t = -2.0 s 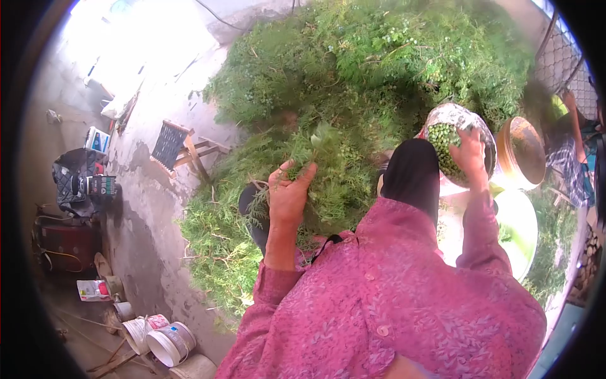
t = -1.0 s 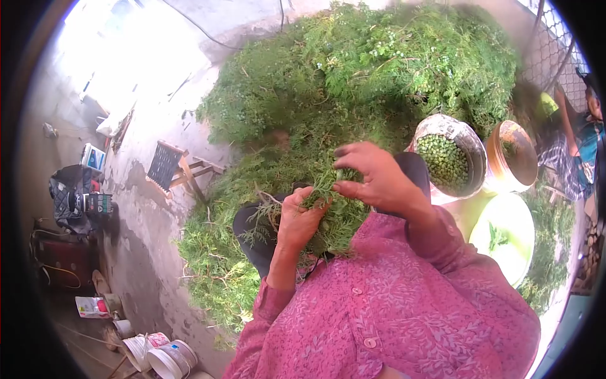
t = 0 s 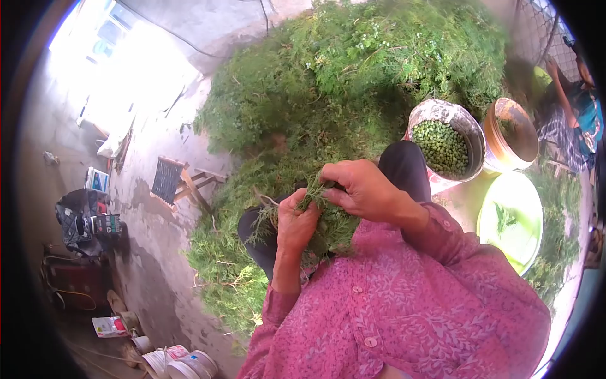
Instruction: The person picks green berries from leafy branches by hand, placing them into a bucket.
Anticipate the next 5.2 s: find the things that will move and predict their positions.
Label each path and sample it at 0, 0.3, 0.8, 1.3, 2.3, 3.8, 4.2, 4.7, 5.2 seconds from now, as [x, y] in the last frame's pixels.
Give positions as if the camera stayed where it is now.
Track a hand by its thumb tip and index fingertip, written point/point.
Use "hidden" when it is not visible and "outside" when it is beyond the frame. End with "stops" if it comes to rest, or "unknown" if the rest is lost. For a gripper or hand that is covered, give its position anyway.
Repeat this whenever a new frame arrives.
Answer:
small green cypress sprig: [314, 201] [315, 191] [311, 175] [321, 188] [304, 169] [299, 175] [310, 175] [315, 176] [293, 161]
left hand: [319, 197]/[324, 197] [318, 198]/[320, 193] [303, 186]/[316, 189] [327, 196]/[332, 192] [304, 173]/[316, 184] [299, 181]/[302, 187] [309, 181]/[311, 184] [319, 185]/[316, 189] [292, 173]/[298, 181]
right hand: [325, 194]/[327, 180] [367, 131]/[365, 142] [360, 155]/[357, 155] [335, 185]/[335, 166] [390, 142]/[389, 139] [364, 153]/[357, 148] [333, 198]/[326, 192] [333, 214]/[325, 202] [374, 176]/[375, 173]

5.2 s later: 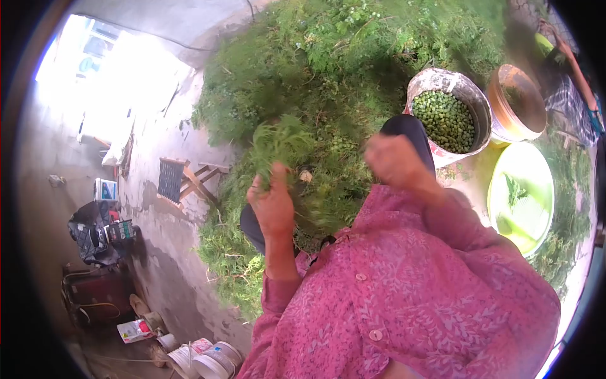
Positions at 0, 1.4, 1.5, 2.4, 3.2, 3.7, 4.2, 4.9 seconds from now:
small green cypress sprig: [279, 152] [271, 190] [273, 188] [282, 181] [273, 179] [281, 174] [280, 172] [232, 169]
left hand: [279, 165]/[287, 171] [240, 169]/[257, 171] [242, 167]/[259, 171] [256, 160]/[273, 166] [253, 160]/[267, 165] [262, 152]/[280, 159] [267, 156]/[280, 162] [201, 144]/[221, 144]
right hand: [370, 157]/[372, 153] [326, 185]/[319, 177] [321, 187]/[313, 178] [307, 197]/[301, 188] [391, 134]/[394, 115] [356, 170]/[345, 142] [297, 228]/[299, 206] [440, 87]/[445, 73]

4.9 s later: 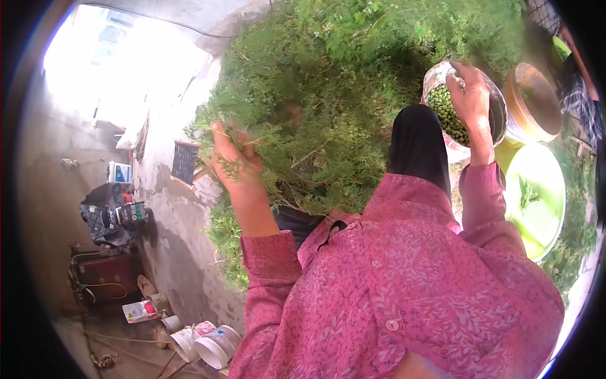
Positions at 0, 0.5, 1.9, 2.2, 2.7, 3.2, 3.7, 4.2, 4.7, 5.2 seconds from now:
small green cypress sprig: [244, 147] [209, 128] hidden hidden hidden hidden hidden hidden hidden hidden
large forked cypress branch with green berries: hidden hidden [313, 98] [255, 135] [177, 189] [148, 225] [179, 230] [243, 208] [259, 208] [230, 227]
left hand: [215, 122]/[235, 123] [173, 100]/[192, 99] [274, 156]/[227, 134] [275, 132]/[259, 121] [155, 187]/[166, 175] [123, 228]/[126, 215] [156, 232]/[159, 219] [235, 213]/[230, 204] [262, 222]/[255, 212] [221, 232]/[227, 231]
right hand: [454, 77]/[459, 64] [355, 167]/[355, 164] [298, 152]/[287, 138] [292, 173]/[281, 157] [344, 139]/[346, 136] [302, 162]/[300, 164] [263, 160]/[267, 168] [269, 218]/[270, 212] [279, 225]/[273, 220] [269, 206]/[274, 204]

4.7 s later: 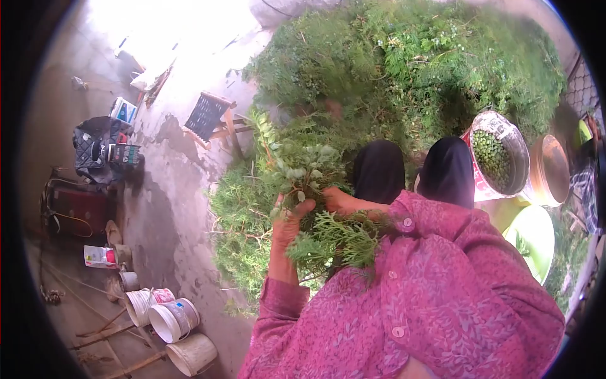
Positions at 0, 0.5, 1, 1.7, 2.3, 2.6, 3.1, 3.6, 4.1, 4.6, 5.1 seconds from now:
large forked cypress branch with green berries: [303, 185] [266, 196] [266, 200] [275, 200] [279, 202] [278, 202] [268, 203] [275, 202] [280, 200] [270, 204] [274, 199]
left hand: [309, 200]/[301, 187] [256, 197]/[258, 199] [262, 197]/[263, 192] [276, 207]/[264, 194] [282, 205]/[269, 188] [275, 210]/[259, 195] [268, 207]/[249, 193] [280, 204]/[263, 187] [283, 206]/[271, 189] [264, 204]/[263, 191] [276, 205]/[269, 188]
right hand: [316, 209]/[309, 203] [330, 183]/[329, 184] [318, 187]/[311, 182] [329, 178]/[324, 184] [329, 194]/[322, 192] [337, 192]/[332, 188] [362, 144]/[342, 162] [331, 175]/[331, 184] [315, 198]/[319, 202] [333, 175]/[332, 178] [314, 201]/[309, 192]

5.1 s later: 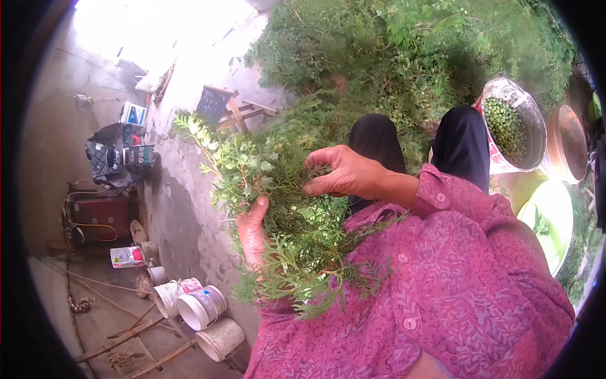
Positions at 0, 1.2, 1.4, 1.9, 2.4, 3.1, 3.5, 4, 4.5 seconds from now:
large forked cypress branch with green berries: [265, 189] [270, 174] [272, 173] [276, 171] [279, 165] [307, 153] [302, 153] [286, 174] [286, 165]
left hand: [264, 196]/[262, 178] [271, 180]/[255, 169] [277, 179]/[262, 169] [281, 180]/[265, 168] [286, 179]/[273, 166] [318, 181]/[311, 165] [314, 182]/[309, 166] [292, 187]/[285, 175] [297, 168]/[288, 161]
right hand: [304, 189]/[301, 179] [297, 188]/[306, 194] [297, 186]/[309, 194] [313, 182]/[317, 190] [450, 92]/[441, 85] [354, 151]/[346, 116] [324, 158]/[320, 141] [365, 110]/[355, 112] [310, 187]/[314, 169]

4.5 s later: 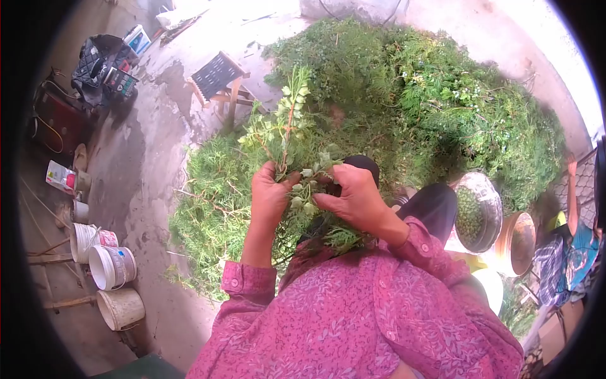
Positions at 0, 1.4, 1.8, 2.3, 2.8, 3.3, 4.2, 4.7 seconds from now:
large forked cypress branch with green berries: [292, 166] [288, 141] [285, 141] [283, 139] [283, 139] [276, 139] [288, 142] [295, 143]
left hand: [300, 174]/[295, 164] [280, 160]/[274, 155] [278, 155]/[271, 153] [276, 149]/[267, 150] [274, 147]/[266, 146] [265, 156]/[260, 153] [279, 153]/[271, 152] [286, 152]/[279, 148]
right hand: [316, 196]/[324, 182] [321, 185]/[320, 191] [329, 205]/[325, 205] [313, 208]/[303, 201] [317, 202]/[322, 218] [332, 194]/[323, 198] [311, 209]/[313, 197] [319, 211]/[323, 199]

